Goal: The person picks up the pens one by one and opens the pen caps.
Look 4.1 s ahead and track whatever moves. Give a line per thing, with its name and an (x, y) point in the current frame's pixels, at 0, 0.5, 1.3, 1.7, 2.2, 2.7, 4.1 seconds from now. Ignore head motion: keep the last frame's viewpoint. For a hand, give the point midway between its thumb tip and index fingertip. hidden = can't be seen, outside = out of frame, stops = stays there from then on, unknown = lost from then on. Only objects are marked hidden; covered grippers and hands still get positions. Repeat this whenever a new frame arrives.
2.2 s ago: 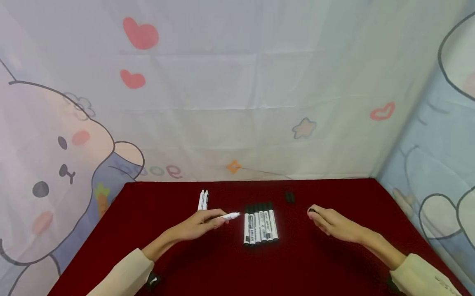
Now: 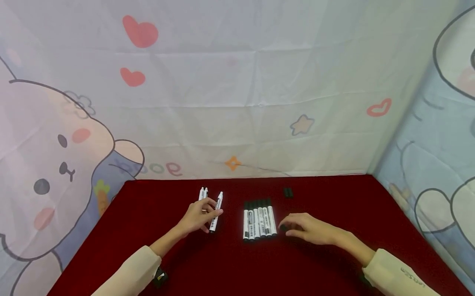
white marker pen: (217, 212) (206, 206) (194, 199) stops
black pen cap: (284, 229) (285, 231) (285, 233) (285, 233) (285, 234) (286, 234) (296, 220)
left hand: (219, 205) (209, 199) (198, 193) (198, 193) (199, 194) (197, 193) (228, 202)
right hand: (278, 225) (279, 227) (279, 230) (278, 230) (279, 231) (280, 230) (290, 217)

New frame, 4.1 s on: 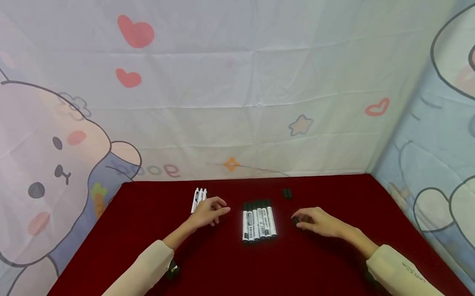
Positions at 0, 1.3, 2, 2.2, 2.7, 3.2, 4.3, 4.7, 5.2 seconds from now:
black pen cap: (295, 220) (299, 192) (293, 192) stops
black pen cap: (245, 206) (245, 206) (245, 206) (245, 206) (244, 207) (244, 207) (258, 210) (265, 214) (272, 228)
left hand: (227, 203) (243, 216) (245, 218) (245, 219) (243, 219) (239, 219) (241, 217) (244, 222) (247, 222)
right hand: (290, 217) (293, 189) (289, 188) (289, 188) (290, 188) (291, 194) (276, 209) (266, 214) (261, 224)

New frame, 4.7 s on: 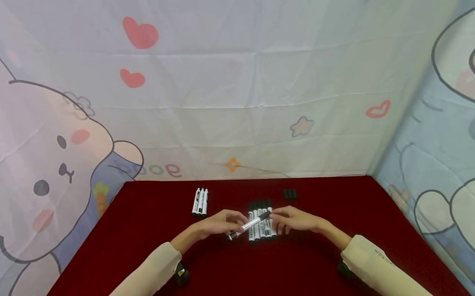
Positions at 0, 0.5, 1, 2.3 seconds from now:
black pen cap: (265, 215) (272, 228) hidden hidden
right hand: (267, 214) (261, 225) (262, 228) unknown

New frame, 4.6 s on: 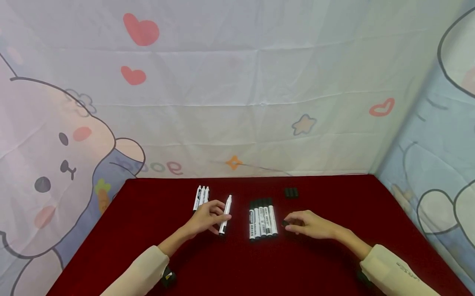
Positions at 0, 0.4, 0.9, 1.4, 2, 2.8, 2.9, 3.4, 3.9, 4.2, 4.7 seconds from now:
white marker pen: (226, 215) (220, 214) (212, 211) (203, 206) (192, 201) stops
left hand: (228, 209) (222, 208) (214, 205) (206, 199) (196, 195) (195, 194) (196, 193) (195, 192) (201, 190) (210, 194) (227, 203)

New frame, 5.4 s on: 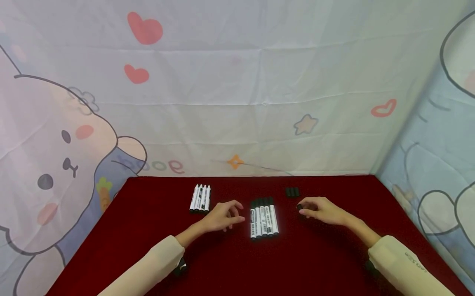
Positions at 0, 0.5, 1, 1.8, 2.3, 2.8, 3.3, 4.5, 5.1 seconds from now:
black pen cap: (300, 207) (310, 193) (305, 188) (301, 191) stops
white marker pen: (253, 222) (253, 222) (253, 222) (253, 222) (245, 223) (240, 223) (234, 216) (251, 225) (253, 226)
black pen cap: (252, 204) (252, 204) (252, 204) (253, 203) (252, 205) (250, 208) (251, 211) (271, 224) (272, 227)
left hand: (242, 210) (247, 214) (251, 215) (251, 215) (246, 217) (239, 216) (230, 210) (246, 219) (254, 223)
right hand: (294, 206) (301, 190) (299, 186) (298, 187) (300, 191) (293, 200) (285, 207) (266, 222) (266, 225)

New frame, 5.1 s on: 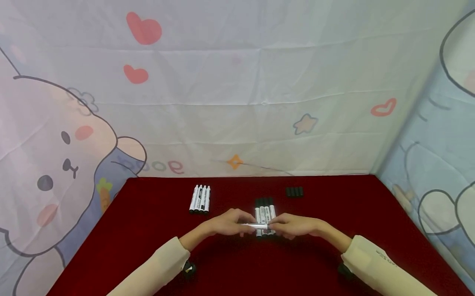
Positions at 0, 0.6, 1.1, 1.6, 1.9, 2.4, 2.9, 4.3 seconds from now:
white marker pen: (253, 226) (253, 224) (253, 225) (230, 216) (241, 219) (234, 222) (228, 218) (200, 202)
black pen cap: (272, 227) hidden hidden hidden (296, 213) (290, 220) (288, 224) (287, 228)
left hand: (253, 223) (255, 221) (254, 221) (231, 214) (239, 216) (236, 217) (230, 212) (204, 196)
right hand: (266, 226) (268, 224) (268, 226) (298, 211) (291, 213) (284, 221) (282, 223) (282, 227)

